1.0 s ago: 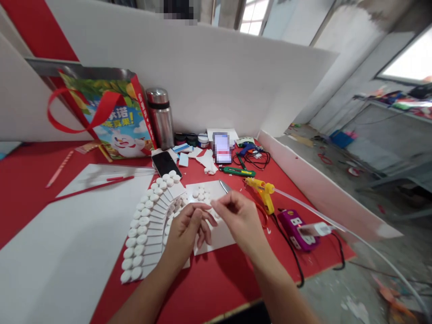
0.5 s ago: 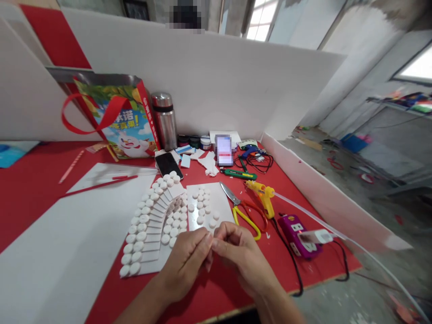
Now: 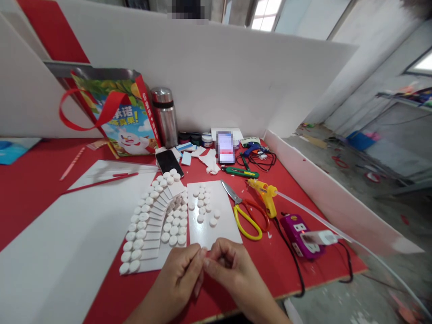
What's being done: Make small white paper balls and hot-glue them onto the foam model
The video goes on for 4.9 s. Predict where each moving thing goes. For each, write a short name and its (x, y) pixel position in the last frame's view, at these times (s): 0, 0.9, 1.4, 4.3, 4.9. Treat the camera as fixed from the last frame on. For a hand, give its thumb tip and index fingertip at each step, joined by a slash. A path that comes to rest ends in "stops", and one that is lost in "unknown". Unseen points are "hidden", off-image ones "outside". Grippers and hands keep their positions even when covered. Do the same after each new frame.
yellow hot glue gun: (265, 191) (265, 191) (265, 191) (317, 219) (315, 219)
left hand: (206, 248)/(196, 281) (194, 276)/(197, 288) (132, 222)/(128, 209) outside/(298, 323) outside/(317, 303)
right hand: (200, 260)/(215, 269) (258, 221)/(266, 243) (257, 252)/(259, 257) (301, 231)/(302, 239) (300, 228)/(296, 231)

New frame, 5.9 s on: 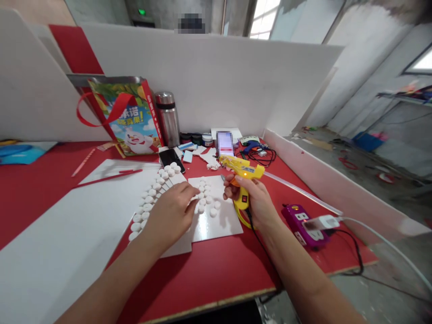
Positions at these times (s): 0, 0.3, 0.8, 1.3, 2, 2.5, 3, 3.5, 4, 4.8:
yellow hot glue gun: (244, 171) (245, 174) (240, 177) (244, 197) (237, 205) (237, 205) (236, 204) (236, 204) (242, 199) (239, 190)
small white paper ball: hidden hidden hidden (196, 196) (192, 195) (194, 196) (194, 196) (193, 195) (192, 192) (164, 233)
left hand: (192, 197)/(198, 196) (203, 210)/(200, 209) (205, 209)/(205, 208) (196, 197)/(195, 192) (193, 196)/(192, 191) (193, 195)/(193, 191) (195, 195)/(193, 191) (193, 196)/(192, 190) (192, 194)/(191, 189) (163, 240)/(162, 231)
right hand: (235, 177)/(230, 180) (237, 181)/(232, 183) (230, 185)/(225, 187) (235, 206)/(230, 208) (226, 214)/(225, 227) (226, 214)/(228, 226) (224, 213)/(227, 228) (223, 214)/(228, 229) (232, 207)/(229, 218) (231, 196)/(225, 202)

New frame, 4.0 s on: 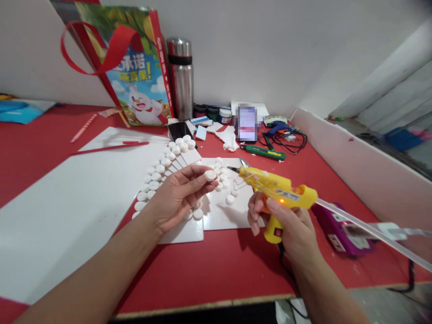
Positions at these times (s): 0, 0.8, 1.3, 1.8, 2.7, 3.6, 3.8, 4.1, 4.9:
yellow hot glue gun: (281, 190) (277, 178) (272, 177) (274, 179) (273, 179) (274, 179) (275, 179) (282, 178) (298, 179)
small white paper ball: (211, 175) (173, 219) hidden hidden hidden hidden hidden hidden hidden
left hand: (210, 176)/(208, 169) (172, 227)/(171, 216) (172, 225)/(177, 218) (175, 224)/(181, 220) (169, 226)/(175, 217) (172, 232)/(180, 217) (171, 232)/(182, 217) (174, 222)/(184, 203) (235, 195)/(236, 189)
right hand: (267, 199)/(258, 212) (264, 185)/(253, 191) (261, 185)/(249, 190) (262, 185)/(252, 191) (263, 185)/(252, 191) (262, 185)/(253, 191) (263, 185)/(253, 190) (269, 185)/(259, 189) (284, 185)/(271, 190)

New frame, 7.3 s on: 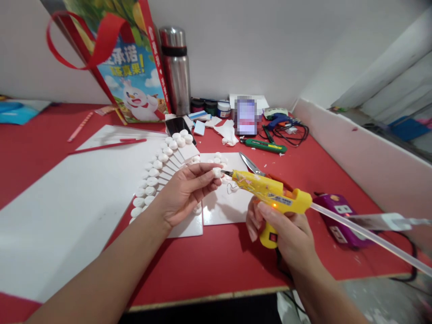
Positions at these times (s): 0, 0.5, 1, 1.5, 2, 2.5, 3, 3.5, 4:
yellow hot glue gun: (274, 194) (281, 189) (283, 191) (281, 190) (282, 191) (284, 191) (283, 190) (292, 188) (302, 187)
small white paper ball: (217, 172) (205, 181) hidden hidden hidden (186, 221) (187, 219) hidden hidden
left hand: (218, 174)/(219, 166) (206, 186)/(203, 177) (187, 224)/(194, 219) (185, 223)/(191, 221) (185, 219)/(187, 222) (179, 225)/(187, 220) (178, 222)/(185, 224) (180, 223)/(190, 216) (220, 180)/(224, 183)
right hand: (258, 203)/(261, 224) (266, 198)/(262, 214) (266, 199)/(262, 216) (265, 198)/(261, 215) (266, 198)/(261, 214) (266, 198)/(262, 214) (267, 198)/(262, 216) (276, 193)/(266, 203) (286, 192)/(274, 197)

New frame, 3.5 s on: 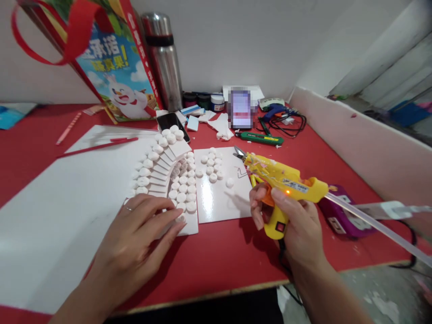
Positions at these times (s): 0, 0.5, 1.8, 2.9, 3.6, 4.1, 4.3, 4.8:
yellow hot glue gun: (287, 181) (298, 179) (303, 158) (290, 152) (269, 163) (260, 189) stops
left hand: (174, 222)/(183, 215) (214, 176)/(219, 179) (200, 188)/(203, 177) (233, 181)/(232, 187) (209, 176)/(209, 169) (205, 171)/(206, 167) stops
right hand: (270, 187)/(261, 198) (281, 185)/(269, 191) (282, 164)/(265, 175) (276, 157)/(261, 167) (254, 169)/(246, 182) (248, 201)/(245, 219) (246, 200)/(246, 223) (244, 198)/(248, 221)

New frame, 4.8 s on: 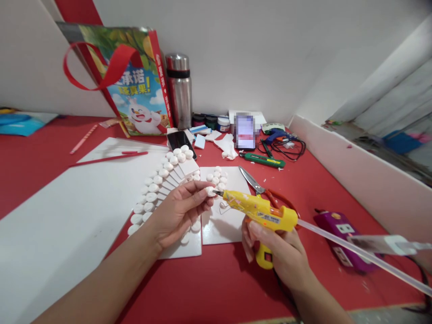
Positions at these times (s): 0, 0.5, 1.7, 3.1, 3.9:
yellow hot glue gun: (263, 212) (264, 213) (264, 213) (282, 203) (281, 203)
small white paper ball: (211, 191) (211, 190) (210, 191) (207, 210) hidden
left hand: (212, 191)/(212, 186) (210, 192)/(209, 185) (212, 192)/(211, 185) (207, 217)/(210, 209) (192, 246)/(207, 248)
right hand: (250, 222)/(252, 247) (250, 222)/(253, 246) (250, 222)/(253, 247) (269, 210)/(257, 218) (266, 210)/(258, 218)

